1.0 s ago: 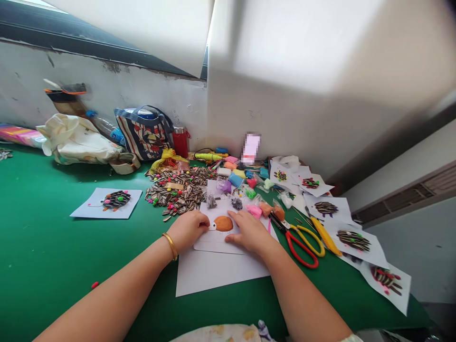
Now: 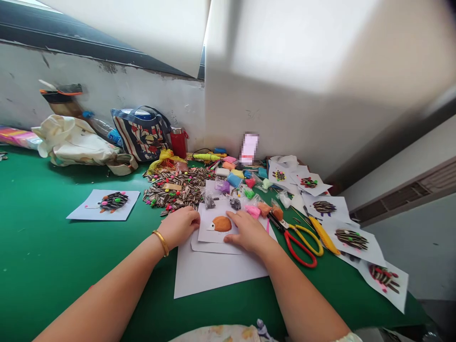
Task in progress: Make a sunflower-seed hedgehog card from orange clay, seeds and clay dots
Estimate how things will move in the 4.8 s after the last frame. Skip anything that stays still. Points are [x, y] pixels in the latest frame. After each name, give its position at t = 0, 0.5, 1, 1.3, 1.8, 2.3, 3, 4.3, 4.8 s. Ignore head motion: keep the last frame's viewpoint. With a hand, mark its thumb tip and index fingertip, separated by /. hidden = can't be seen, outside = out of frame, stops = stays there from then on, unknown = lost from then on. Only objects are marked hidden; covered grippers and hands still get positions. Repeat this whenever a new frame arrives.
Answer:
small bag of pink clay: [253, 211] [253, 211] [253, 211] [253, 211] [253, 211] [253, 211] [253, 211] [253, 211] [228, 215]
left hand: [196, 223]/[197, 227] [205, 226]/[207, 229] [206, 225]/[208, 229] [206, 226]/[208, 230] [206, 227]/[206, 229] [209, 225]/[206, 226] [207, 221]/[209, 223] [203, 220]/[211, 215] [212, 223]/[222, 212]
right hand: [225, 240]/[226, 213] [225, 240]/[226, 213] [225, 240]/[226, 213] [225, 240]/[226, 213] [225, 239]/[226, 213] [225, 240]/[226, 213] [225, 239]/[226, 213] [250, 215]/[252, 208] [233, 216]/[226, 211]

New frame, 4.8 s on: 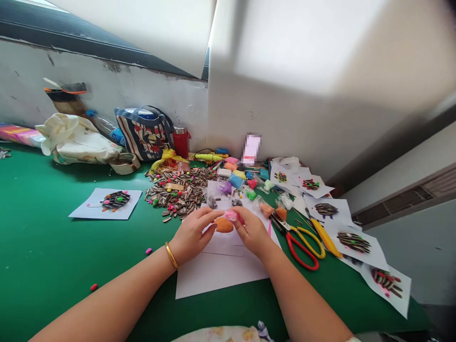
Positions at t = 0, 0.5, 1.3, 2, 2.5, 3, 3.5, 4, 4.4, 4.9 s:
small bag of pink clay: [231, 216] [227, 219] [244, 209] [247, 208] [249, 207] stops
small bag of orange-brown clay: [281, 213] [281, 213] [281, 213] [281, 213] [281, 213] hidden hidden hidden [278, 206] [272, 200]
left hand: [215, 224]/[225, 213] [216, 226]/[224, 218] [216, 224]/[225, 213] [209, 215]/[213, 207] [216, 244]/[229, 228] [216, 243]/[224, 219] [219, 252]/[225, 218] [221, 256]/[229, 218] [225, 250]/[228, 215] [233, 231]/[234, 214]
right hand: [235, 217]/[228, 212] [229, 221]/[223, 214] [241, 214]/[239, 198] [252, 208]/[249, 198] [250, 209]/[249, 198] [256, 206]/[258, 195] [264, 213]/[267, 200] [277, 208]/[287, 202] [276, 208]/[278, 195] [271, 206]/[272, 188]

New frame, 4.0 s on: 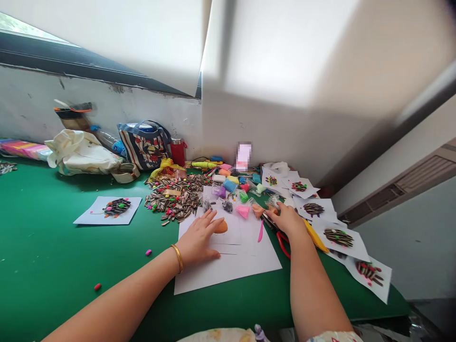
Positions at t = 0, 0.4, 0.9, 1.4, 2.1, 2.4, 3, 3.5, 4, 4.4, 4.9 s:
small bag of orange-brown clay: hidden [268, 206] [260, 200] [219, 221] [222, 221] [229, 214] [249, 209] [264, 204] stops
small bag of dark gray clay: [207, 205] [207, 205] [207, 205] [207, 205] [207, 205] [207, 205] [207, 205] [207, 205] [206, 200] [218, 210] [216, 220]
left hand: [217, 256]/[223, 220] [220, 250]/[222, 217] [226, 231]/[227, 215] [216, 220]/[214, 215] [216, 220]/[218, 219] [216, 223]/[222, 215] [201, 207]/[201, 203] [199, 206]/[198, 203] [196, 206]/[194, 201] [210, 214]/[208, 210] [215, 220]/[215, 217]
right hand: [268, 209]/[278, 203] [267, 209]/[269, 197] [262, 207]/[261, 191] [227, 225]/[219, 212] [223, 228]/[220, 210] [231, 220]/[227, 208] [266, 205]/[264, 198] [219, 213]/[221, 210] [208, 205]/[213, 203] [225, 218]/[219, 208] [218, 224]/[220, 230]

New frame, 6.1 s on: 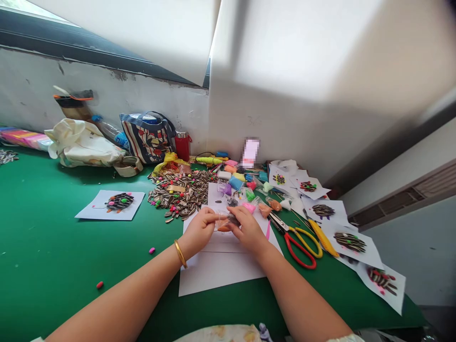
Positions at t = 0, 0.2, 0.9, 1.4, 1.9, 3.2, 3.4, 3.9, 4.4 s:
left hand: [213, 221]/[226, 218] [214, 224]/[227, 221] [220, 224]/[227, 223] [220, 224]/[226, 220] [222, 224]/[219, 230] [222, 223]/[223, 219] [223, 222]/[224, 221] stops
right hand: [228, 223]/[225, 208] [228, 225]/[224, 208] [229, 224]/[224, 210] [229, 224]/[225, 216] [224, 228]/[219, 218] [229, 224]/[223, 213] [228, 225]/[222, 212] [229, 221]/[219, 219] [232, 220]/[222, 216]

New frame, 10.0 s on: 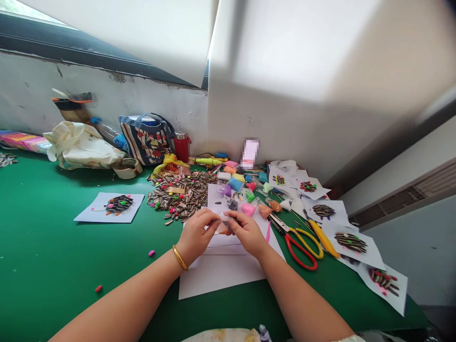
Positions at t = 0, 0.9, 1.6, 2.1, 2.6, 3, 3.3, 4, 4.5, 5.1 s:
small bag of dark gray clay: [227, 224] [245, 196] [255, 201] stops
left hand: [218, 220]/[221, 222] [224, 220]/[226, 218] [220, 216]/[229, 225] [203, 205]/[228, 207] [190, 203]/[223, 204] [189, 202]/[221, 204] [189, 201]/[220, 201] [191, 202]/[225, 205] [187, 201]/[216, 200] [194, 204]/[226, 207]
right hand: [229, 220]/[224, 215] [237, 217]/[233, 203] [228, 221]/[223, 220] [213, 238]/[212, 214] [202, 263]/[201, 222] [199, 273]/[196, 228] [207, 258]/[205, 220] [205, 251]/[208, 213] [202, 265]/[199, 226] [203, 254]/[208, 215]

